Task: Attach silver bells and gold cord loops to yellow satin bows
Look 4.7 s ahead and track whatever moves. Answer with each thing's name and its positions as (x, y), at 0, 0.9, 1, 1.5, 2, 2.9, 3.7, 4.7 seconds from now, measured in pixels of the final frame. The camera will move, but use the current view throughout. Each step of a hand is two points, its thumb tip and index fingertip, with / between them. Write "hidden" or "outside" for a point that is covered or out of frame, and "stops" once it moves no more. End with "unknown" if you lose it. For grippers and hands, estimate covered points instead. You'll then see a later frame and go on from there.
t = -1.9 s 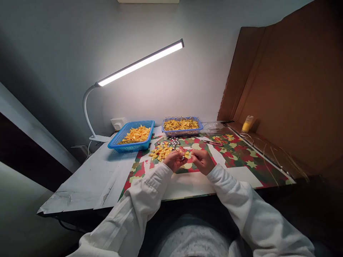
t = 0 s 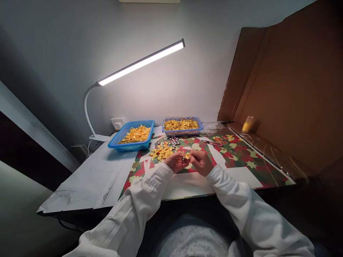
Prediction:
left hand: (185, 155)/(183, 155) (185, 153)/(183, 154) (183, 150)/(184, 153) (186, 153)/(184, 155) (185, 154)/(183, 154) (182, 148)/(185, 148) (183, 147)/(180, 152) (187, 152)/(184, 154)
right hand: (190, 157)/(194, 163) (190, 158)/(197, 162) (190, 158)/(196, 162) (189, 157)/(193, 162) (191, 157)/(196, 163) (188, 157)/(192, 162) (187, 154)/(188, 158) (189, 150)/(186, 151)

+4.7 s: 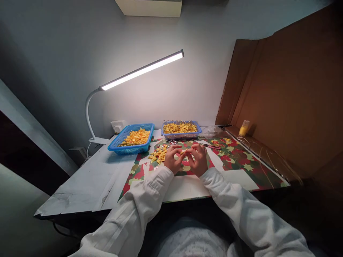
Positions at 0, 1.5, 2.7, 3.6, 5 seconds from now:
left hand: (186, 154)/(184, 157) (180, 150)/(180, 149) (189, 160)/(187, 156) (188, 158)/(182, 156) (189, 159)/(183, 161)
right hand: (188, 153)/(185, 153) (228, 140)/(227, 142) (189, 158)/(189, 158) (190, 161)/(192, 165) (189, 161)/(192, 164)

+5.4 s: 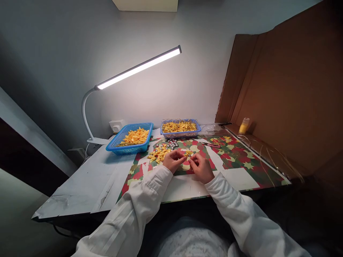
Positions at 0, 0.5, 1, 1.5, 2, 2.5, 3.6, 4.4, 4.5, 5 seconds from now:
left hand: (188, 158)/(183, 158) (186, 156)/(185, 156) (186, 155)/(183, 158) (186, 155)/(183, 158) (185, 153)/(183, 158) (183, 153)/(185, 151) stops

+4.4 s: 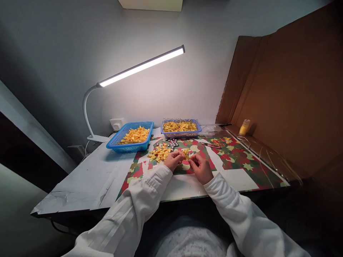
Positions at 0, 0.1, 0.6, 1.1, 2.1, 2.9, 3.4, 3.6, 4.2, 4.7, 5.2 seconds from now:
right hand: (189, 160)/(191, 163) (188, 160)/(191, 163) (188, 160)/(190, 163) (188, 159)/(190, 162) (188, 159)/(190, 163) (190, 156)/(190, 158) (190, 157)/(189, 159) (189, 156)/(189, 160) (193, 155)/(191, 152) (190, 155)/(191, 155) (190, 156)/(190, 156)

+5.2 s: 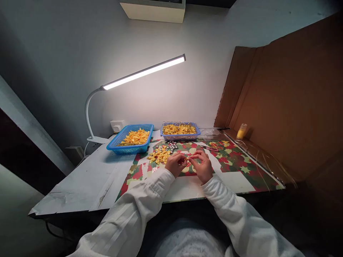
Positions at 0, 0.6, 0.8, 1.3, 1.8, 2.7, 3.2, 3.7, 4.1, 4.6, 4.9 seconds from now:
yellow satin bow: (187, 159) (187, 161) (185, 161) (185, 160) (187, 161) (187, 156) (180, 156) (180, 155) (181, 158) (181, 159) (184, 160)
left hand: (186, 160)/(186, 163) (185, 158)/(184, 156) (183, 157)/(182, 155) (182, 157)/(181, 155) (184, 166)/(185, 150) (188, 151)/(187, 151) (178, 143)/(179, 142) unknown
right hand: (189, 158)/(190, 159) (198, 133)/(199, 136) (206, 123)/(207, 125) (204, 123)/(204, 124) (193, 129)/(193, 130) (179, 142)/(180, 142) (179, 148)/(179, 149) (181, 144)/(180, 142) (181, 144)/(180, 142) (180, 145)/(178, 144) (179, 146)/(177, 144)

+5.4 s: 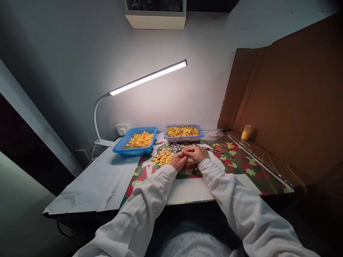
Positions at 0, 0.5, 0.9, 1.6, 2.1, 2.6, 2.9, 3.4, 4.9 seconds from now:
yellow satin bow: (188, 163) (185, 165) (182, 163) (181, 165) (183, 164) stops
left hand: (189, 154)/(190, 152) (185, 149)/(189, 150) (180, 147)/(184, 147) (182, 148)/(183, 147) (189, 156)/(188, 157) (185, 156)/(183, 160) (182, 158)/(179, 162) (185, 154)/(185, 147) (190, 152)/(187, 154)

